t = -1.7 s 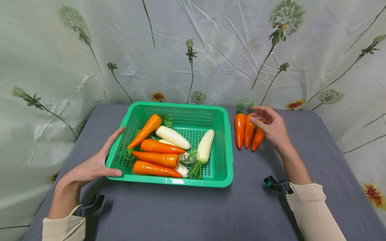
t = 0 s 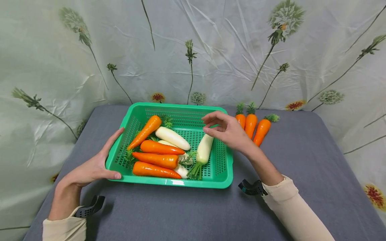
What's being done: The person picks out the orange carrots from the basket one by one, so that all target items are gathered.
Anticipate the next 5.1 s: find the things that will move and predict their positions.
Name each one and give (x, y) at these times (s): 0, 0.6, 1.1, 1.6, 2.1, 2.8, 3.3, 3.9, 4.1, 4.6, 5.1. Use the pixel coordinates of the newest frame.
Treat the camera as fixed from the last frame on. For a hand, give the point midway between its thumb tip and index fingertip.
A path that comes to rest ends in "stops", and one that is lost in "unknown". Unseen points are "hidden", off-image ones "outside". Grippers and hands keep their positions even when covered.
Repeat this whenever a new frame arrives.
orange carrot: (160, 148) (160, 148) (160, 148) (160, 148) (160, 148) (162, 148) (169, 144) (180, 128) (184, 123) (203, 112) (213, 108)
right hand: (202, 126) (189, 135) (180, 139) (177, 146) (175, 148) (171, 151) (178, 149) (183, 137) (186, 133) (201, 122) (212, 120)

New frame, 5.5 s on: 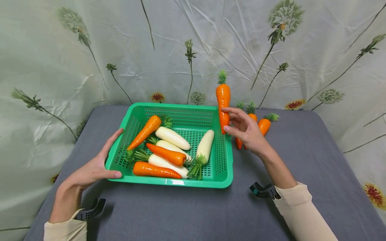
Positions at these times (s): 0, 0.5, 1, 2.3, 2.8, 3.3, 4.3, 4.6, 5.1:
orange carrot: (224, 107) (237, 107) (253, 108) (274, 120) (274, 127) (271, 132) (268, 131) (268, 135) (268, 135)
right hand: (222, 119) (234, 118) (249, 120) (268, 129) (268, 135) (267, 138) (271, 137) (270, 137) (271, 131)

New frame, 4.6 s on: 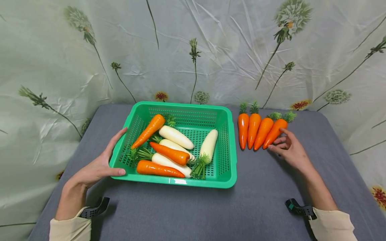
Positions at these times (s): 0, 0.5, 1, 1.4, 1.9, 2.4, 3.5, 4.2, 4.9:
right hand: (275, 137) (276, 132) (267, 124) (253, 123) (229, 127) (210, 130) (184, 145) (179, 156) (179, 154)

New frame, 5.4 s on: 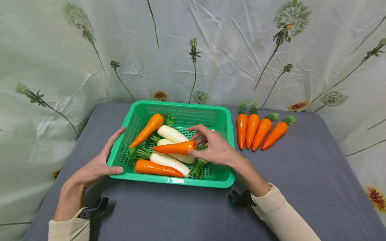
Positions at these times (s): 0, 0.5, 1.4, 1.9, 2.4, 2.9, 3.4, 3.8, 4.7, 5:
orange carrot: (176, 148) (187, 138) (216, 129) (230, 127) (243, 126) (257, 126) (257, 123) (260, 123) (282, 137) (284, 139)
right hand: (186, 142) (200, 133) (230, 124) (247, 119) (262, 119) (278, 120) (281, 125) (283, 124) (300, 130) (302, 131)

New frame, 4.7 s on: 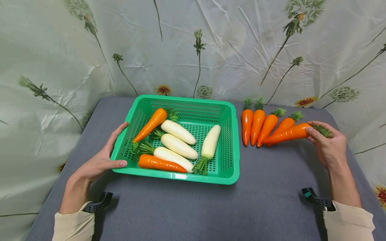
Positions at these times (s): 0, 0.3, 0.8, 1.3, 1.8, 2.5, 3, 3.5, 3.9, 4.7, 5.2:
orange carrot: (289, 135) (291, 137) (288, 138) (285, 138) (284, 138) (283, 137) (283, 137) (292, 143) stops
right hand: (309, 127) (310, 128) (308, 126) (307, 125) (305, 125) (300, 124) (300, 122) (296, 118) (278, 117) (239, 125) (218, 130)

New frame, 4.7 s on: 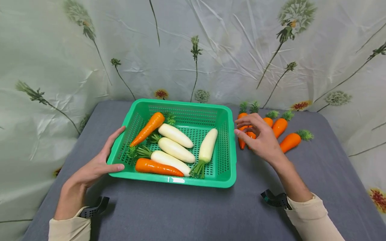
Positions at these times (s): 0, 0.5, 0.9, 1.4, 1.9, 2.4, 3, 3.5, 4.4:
orange carrot: (157, 167) (157, 167) (157, 167) (157, 167) (157, 167) (157, 167) (158, 167) (161, 166) (182, 131)
right hand: (235, 128) (215, 133) (201, 138) (189, 142) (180, 149) (174, 163) (167, 172) (169, 171) (182, 145)

